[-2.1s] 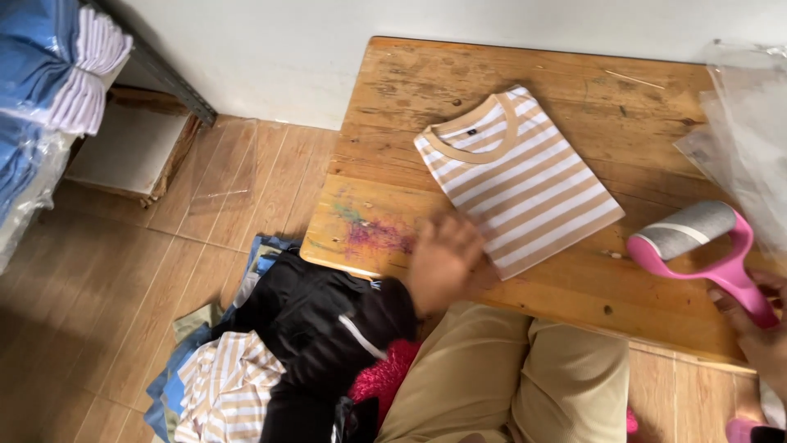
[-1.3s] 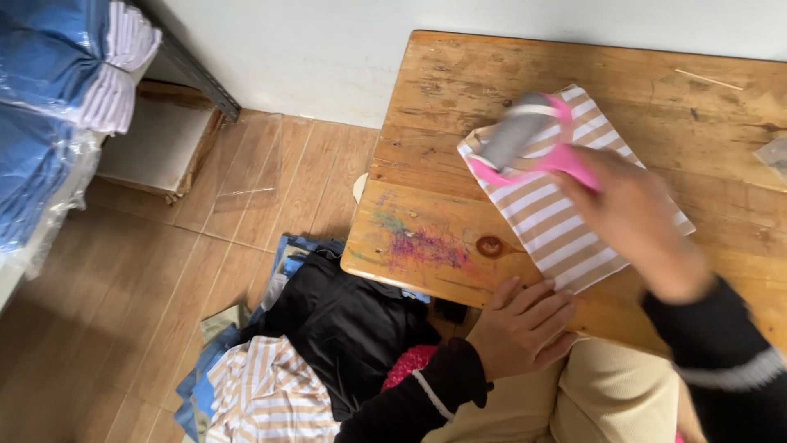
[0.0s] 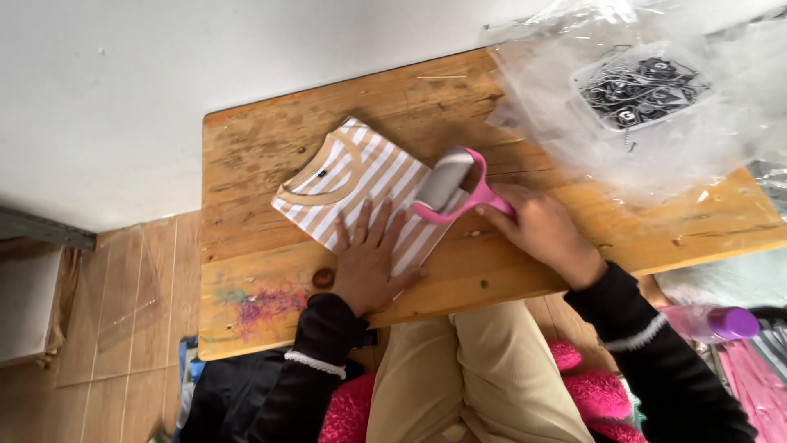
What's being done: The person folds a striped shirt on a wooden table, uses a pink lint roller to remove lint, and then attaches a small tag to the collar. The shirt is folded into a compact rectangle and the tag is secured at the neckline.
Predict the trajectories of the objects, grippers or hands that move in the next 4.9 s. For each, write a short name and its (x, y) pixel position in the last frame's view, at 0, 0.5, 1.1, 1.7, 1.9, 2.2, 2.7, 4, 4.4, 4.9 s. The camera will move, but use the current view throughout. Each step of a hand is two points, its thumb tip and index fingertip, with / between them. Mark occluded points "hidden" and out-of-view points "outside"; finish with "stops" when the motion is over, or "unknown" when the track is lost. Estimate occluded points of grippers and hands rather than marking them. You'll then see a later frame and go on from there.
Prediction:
folded beige and white striped shirt: (366, 199) (366, 199) (366, 199) (366, 199) (366, 199) (366, 199) (379, 218) (395, 231) stops
pink lint roller: (465, 192) (548, 211) stops
small black G hang tag with string: hidden hidden hidden hidden hidden hidden (539, 80) (383, 204) stops
left hand: (426, 271)/(404, 213) (441, 230)/(438, 231) (436, 227)/(434, 233) (437, 235)/(433, 239) (436, 233)/(433, 237) (433, 233)/(431, 237) (414, 278)/(409, 277) (344, 177)/(334, 177) (349, 184)/(334, 162) (346, 185)/(338, 164)
right hand: (484, 214)/(492, 194) (632, 159)/(639, 134) (650, 99)/(641, 81) (765, 29)/(744, 32) (676, 61)/(673, 56) (618, 111)/(637, 106) (528, 111)/(514, 109) (357, 177)/(347, 172) (361, 174)/(355, 169) (358, 180)/(351, 175)

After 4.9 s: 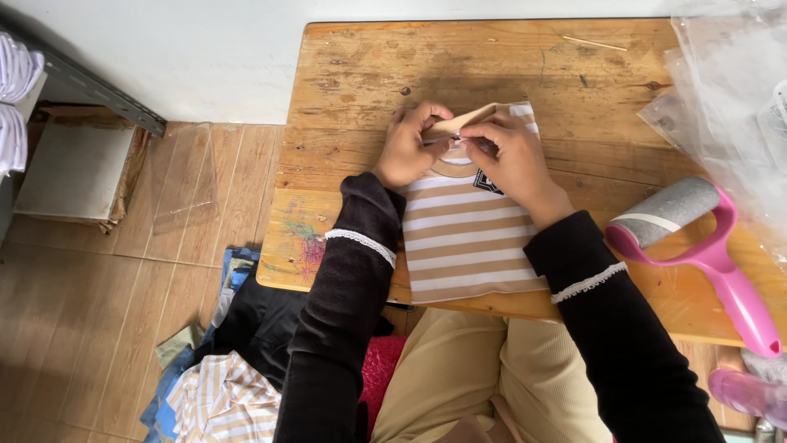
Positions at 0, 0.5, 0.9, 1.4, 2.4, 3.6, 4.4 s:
pink lint roller: (691, 244) (691, 244) (690, 242) (694, 245) (671, 236) stops
right hand: (468, 143)/(463, 136) (496, 162)/(489, 128) (649, 248)/(651, 212) (653, 247)/(686, 213) (460, 153)/(458, 126) (456, 138)/(458, 127) (467, 135)/(460, 130)

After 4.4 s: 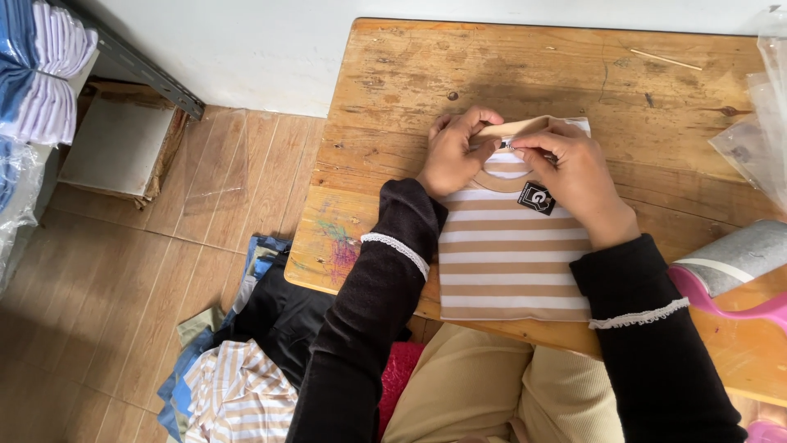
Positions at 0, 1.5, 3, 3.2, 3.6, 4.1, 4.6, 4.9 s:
left hand: (497, 146)/(499, 125) (498, 152)/(501, 121) (499, 160)/(502, 120) (497, 163)/(504, 120) (491, 157)/(498, 126) (489, 148)/(490, 151) (515, 185)/(521, 159) (543, 211)/(542, 201)
right hand: (517, 149)/(511, 144) (512, 150)/(512, 144) (511, 155)/(513, 151) (509, 155)/(509, 152) (507, 155)/(506, 147) (544, 181)/(539, 173) (570, 183)/(552, 178) (553, 181)/(543, 174)

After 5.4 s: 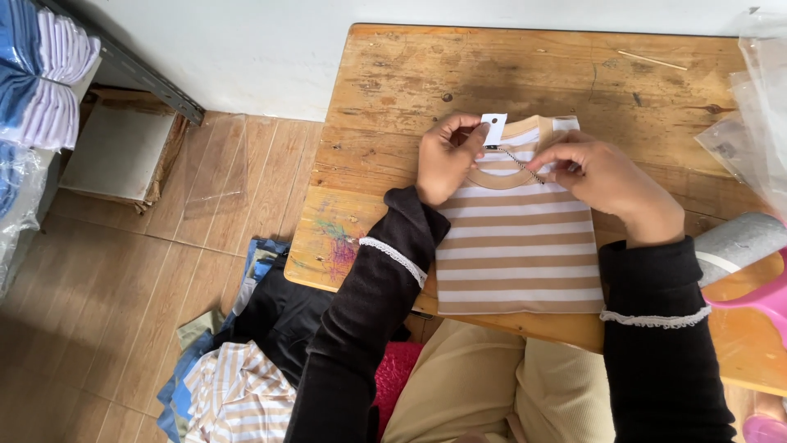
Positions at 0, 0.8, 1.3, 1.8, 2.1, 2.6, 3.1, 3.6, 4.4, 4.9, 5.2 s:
small black G hang tag with string: (493, 129) (495, 133) (506, 142) (511, 149) (512, 153) (508, 163) (509, 160) (500, 166) stops
left hand: (486, 126)/(485, 128) (491, 134)/(489, 137) (502, 144)/(502, 139) (507, 150)/(510, 141) (503, 149)/(513, 138) (510, 153)/(515, 149) (500, 143)/(502, 149) (476, 147)/(482, 135) (487, 134)/(483, 130) (502, 147)/(506, 125) (498, 146)/(503, 119)
right hand: (549, 173)/(526, 172) (531, 183)/(525, 182) (520, 146)/(519, 137) (516, 141)/(524, 125) (516, 147)/(519, 139) (512, 161)/(520, 152) (531, 169)/(519, 153) (512, 176)/(511, 169) (508, 170)/(505, 164) (506, 154)/(509, 150) (501, 153)/(505, 148)

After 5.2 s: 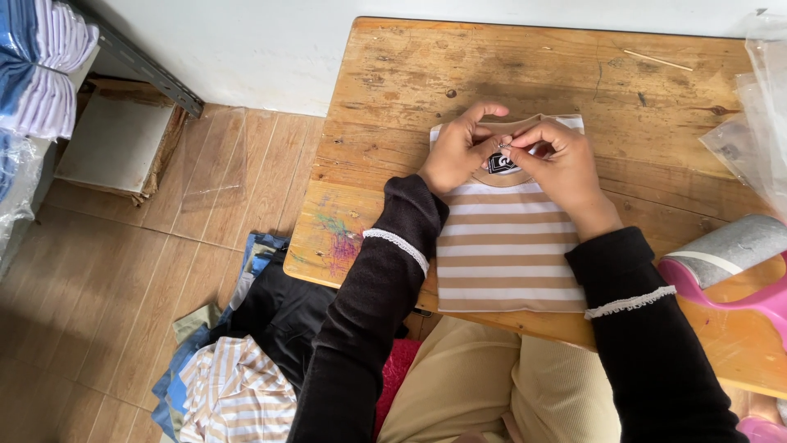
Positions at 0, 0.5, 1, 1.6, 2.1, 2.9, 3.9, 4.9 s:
left hand: (503, 142)/(509, 115) (495, 133)/(502, 107) (490, 146)/(497, 109) (498, 127)/(486, 109) (506, 142)/(506, 123) (499, 151)/(505, 136) (504, 146)/(506, 138) (508, 146)/(504, 133)
right hand: (506, 150)/(511, 144) (503, 145)/(503, 132) (505, 146)/(501, 136) (514, 142)/(524, 126) (512, 144)/(511, 124) (511, 150)/(522, 139) (516, 136)/(520, 129) (518, 151)/(514, 142)

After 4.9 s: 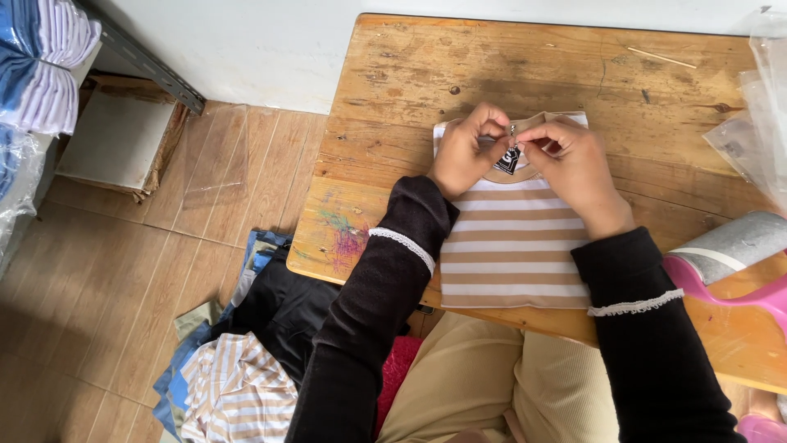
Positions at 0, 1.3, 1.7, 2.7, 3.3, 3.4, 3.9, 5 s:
left hand: (512, 143)/(509, 129) (511, 153)/(515, 143) (512, 144)/(513, 140) (509, 146)/(508, 141) (508, 150)/(509, 130) (509, 153)/(509, 130) (503, 146)/(501, 129) (496, 140)/(490, 132)

